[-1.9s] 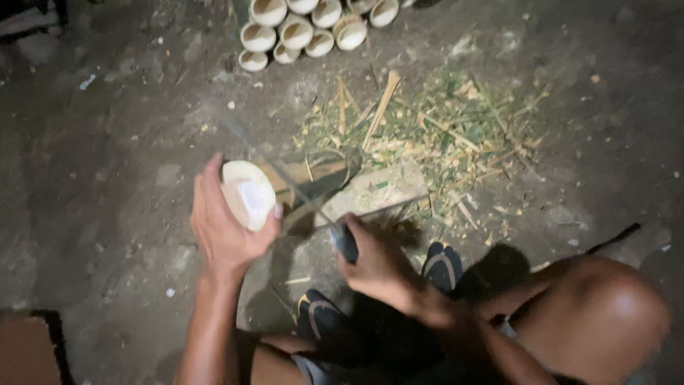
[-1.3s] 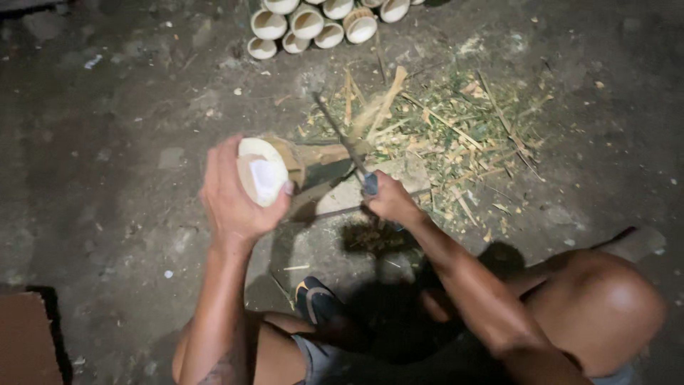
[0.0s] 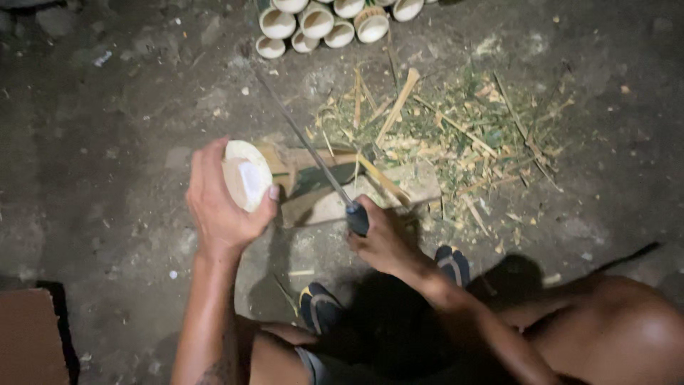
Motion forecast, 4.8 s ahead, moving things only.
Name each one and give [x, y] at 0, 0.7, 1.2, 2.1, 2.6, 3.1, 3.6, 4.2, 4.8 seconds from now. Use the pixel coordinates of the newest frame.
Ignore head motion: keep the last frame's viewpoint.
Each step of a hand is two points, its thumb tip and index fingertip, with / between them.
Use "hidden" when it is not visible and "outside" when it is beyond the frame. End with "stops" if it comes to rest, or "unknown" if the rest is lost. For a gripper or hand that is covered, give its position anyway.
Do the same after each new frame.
thick green bamboo tube: [293, 172] [288, 167] [291, 175] [273, 153] [268, 118] [215, 104] [216, 149] [214, 150] [205, 164]
machete with dark handle: [315, 155] [339, 171] [296, 165] [353, 157] [355, 148] [354, 154] [354, 187] [365, 202] [327, 201]
left hand: [278, 182]/[227, 137] [269, 178]/[219, 133] [267, 181]/[216, 139] [252, 149]/[198, 111] [266, 116]/[156, 115] [239, 99]/[166, 89] [262, 161]/[205, 142] [254, 152]/[168, 156] [247, 168]/[181, 165]
right hand: [350, 242]/[355, 212] [364, 213]/[365, 202] [353, 226]/[354, 205] [362, 213]/[365, 208] [375, 201]/[380, 188] [366, 227]/[372, 215] [357, 241]/[363, 230] [380, 249]/[384, 240] [359, 252]/[361, 245]

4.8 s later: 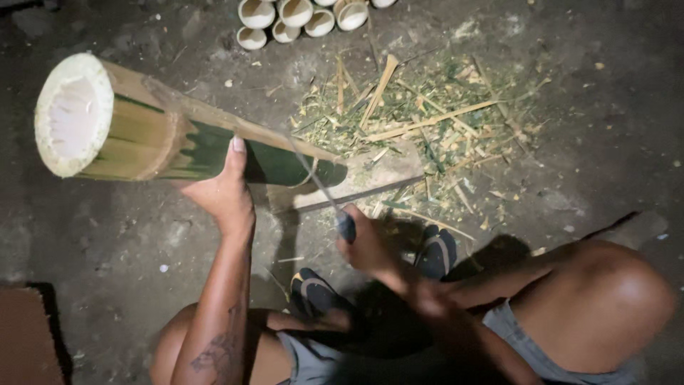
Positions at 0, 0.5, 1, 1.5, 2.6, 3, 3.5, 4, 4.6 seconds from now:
thick green bamboo tube: [195, 139] [185, 132] [186, 145] [187, 136] [194, 141] [244, 151] [218, 146] [215, 184] [217, 180]
machete with dark handle: [317, 182] [345, 183] [359, 180] [367, 187] [359, 182] [360, 178] [363, 167] [307, 200] [347, 185]
left hand: [235, 142]/[171, 140] [222, 142]/[195, 134] [207, 127]/[147, 150] [210, 121]/[141, 140] [202, 133]/[133, 122] [262, 146]/[191, 132] [216, 171]/[184, 123] [229, 192]/[170, 198] [236, 185]/[173, 190]
right hand: [350, 229]/[352, 223] [361, 233]/[369, 223] [358, 231]/[370, 222] [374, 237]/[381, 229] [372, 236]/[383, 229] [371, 233]/[384, 224] [371, 232]/[384, 221] [337, 245]/[345, 230] [351, 223]/[361, 217]

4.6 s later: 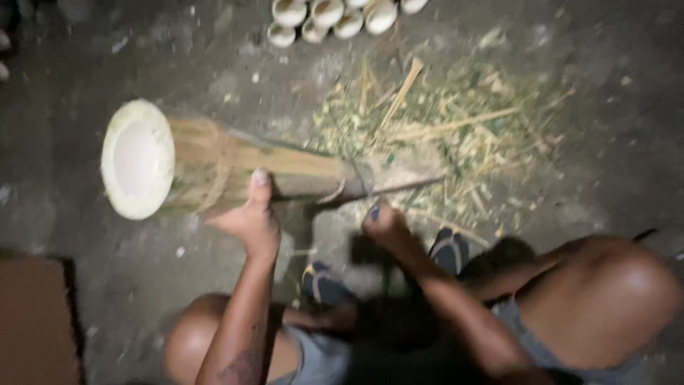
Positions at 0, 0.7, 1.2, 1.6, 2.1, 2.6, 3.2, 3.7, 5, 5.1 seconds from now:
thick green bamboo tube: [237, 166] [217, 156] [228, 162] [225, 163] [223, 162] [231, 168] [217, 167] [237, 164] [245, 155] [239, 140]
machete with dark handle: [360, 176] [339, 166] [378, 175] [305, 153] [348, 162] [375, 186] [372, 177] [372, 177] [381, 172] [378, 169]
left hand: [257, 171]/[195, 174] [246, 164]/[182, 175] [249, 163]/[186, 174] [250, 159]/[177, 173] [243, 156]/[176, 171] [252, 153]/[175, 178] [232, 163]/[173, 175] [245, 153]/[171, 157] [226, 162]/[191, 138] [226, 146]/[172, 128]
right hand: [362, 215]/[372, 209] [368, 213]/[374, 210] [386, 227]/[390, 230] [353, 225]/[358, 222] [366, 218]/[375, 203] [371, 226]/[380, 227] [386, 223]/[390, 219] [386, 222]/[392, 213] [392, 228]/[404, 218] [388, 229]/[400, 217]

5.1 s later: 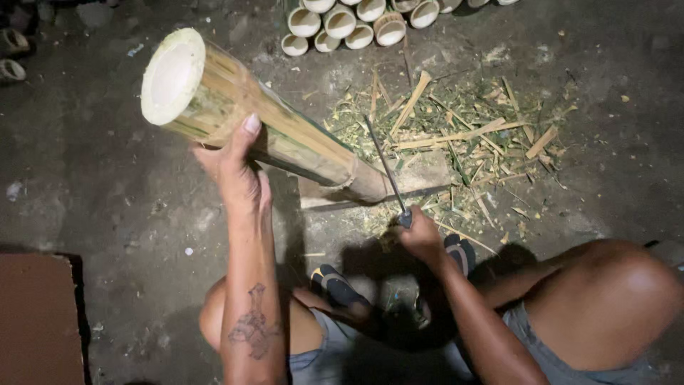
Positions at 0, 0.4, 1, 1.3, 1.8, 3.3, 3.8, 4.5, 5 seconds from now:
thick green bamboo tube: [262, 126] [289, 134] [284, 170] [282, 172] [285, 159] [272, 165] [264, 169] [258, 162] [262, 158]
machete with dark handle: [387, 171] [391, 162] [365, 149] [356, 184] [339, 169] [369, 165] [386, 172] [300, 158] [360, 186]
left hand: [251, 129]/[203, 112] [282, 162]/[259, 119] [281, 198]/[268, 179] [279, 206]/[256, 179] [295, 191]/[268, 164] [266, 184]/[254, 173] [256, 175]/[249, 169] [251, 166]/[230, 159] [257, 155]/[206, 154]
right hand: [394, 229]/[406, 219] [398, 212]/[409, 209] [377, 212]/[382, 205] [375, 219]/[375, 206] [368, 221]/[374, 215] [371, 209]/[375, 200] [386, 207]/[390, 200] [359, 233]/[364, 219] [377, 220]/[380, 219]

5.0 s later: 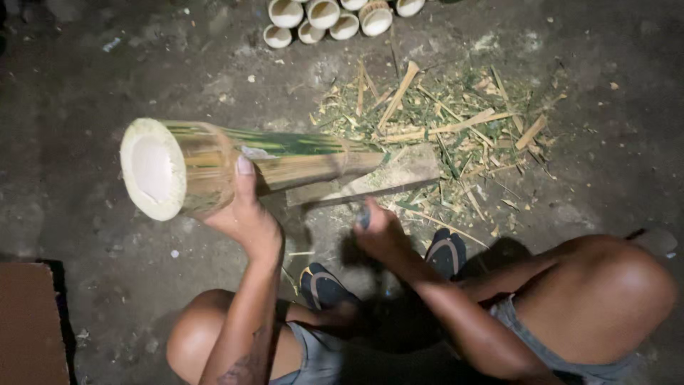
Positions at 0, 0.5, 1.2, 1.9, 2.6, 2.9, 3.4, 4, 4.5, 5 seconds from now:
thick green bamboo tube: [248, 167] [243, 170] [244, 154] [239, 145] [225, 154] [222, 153] [227, 139] [215, 125] [211, 122] [210, 138]
machete with dark handle: [351, 187] [345, 189] [348, 167] [356, 181] [359, 182] [383, 183] [371, 208] [361, 206] [361, 196] [354, 194]
left hand: [243, 165]/[189, 164] [235, 154]/[164, 181] [263, 147]/[163, 171] [236, 139]/[192, 131] [213, 149]/[167, 145] [215, 150]/[172, 143] [216, 131]/[174, 115] [202, 111]/[155, 99] [208, 109]/[146, 102] [204, 136]/[147, 127]
right hand: [369, 222]/[372, 220] [358, 229]/[362, 220] [359, 229]/[365, 226] [373, 243]/[382, 241] [375, 233]/[382, 230] [383, 240]/[390, 239] [381, 246]/[386, 245] [386, 252]/[387, 241] [367, 251]/[368, 239] [359, 219]/[357, 218]

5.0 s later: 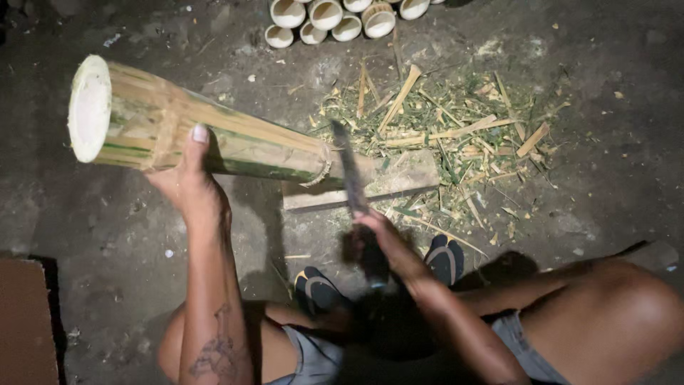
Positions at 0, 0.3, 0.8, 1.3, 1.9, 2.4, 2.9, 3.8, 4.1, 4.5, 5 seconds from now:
thick green bamboo tube: [208, 134] [217, 144] [224, 139] [217, 131] [221, 137] [228, 139] [236, 152] [241, 140] [231, 135] [205, 146] [253, 143]
machete with dark handle: [355, 192] [351, 176] [360, 181] [353, 172] [349, 177] [349, 174] [348, 188] [385, 198] [365, 193] [376, 185] [378, 205]
left hand: [202, 132]/[145, 122] [201, 142]/[160, 126] [211, 141]/[161, 132] [210, 135]/[167, 125] [214, 144]/[170, 129] [220, 147]/[173, 126] [227, 145]/[184, 122] [231, 122]/[173, 133] [233, 132]/[185, 118] [190, 136]/[138, 138] [246, 137]/[183, 128]
right hand: [360, 218]/[358, 217] [361, 202]/[358, 215] [363, 198]/[362, 210] [354, 205]/[355, 216] [356, 205]/[354, 216] [351, 207]/[350, 219] [350, 204]/[348, 216] [395, 238]/[402, 204] [378, 239]/[382, 209] [383, 231]/[394, 210] [385, 226]/[387, 198]

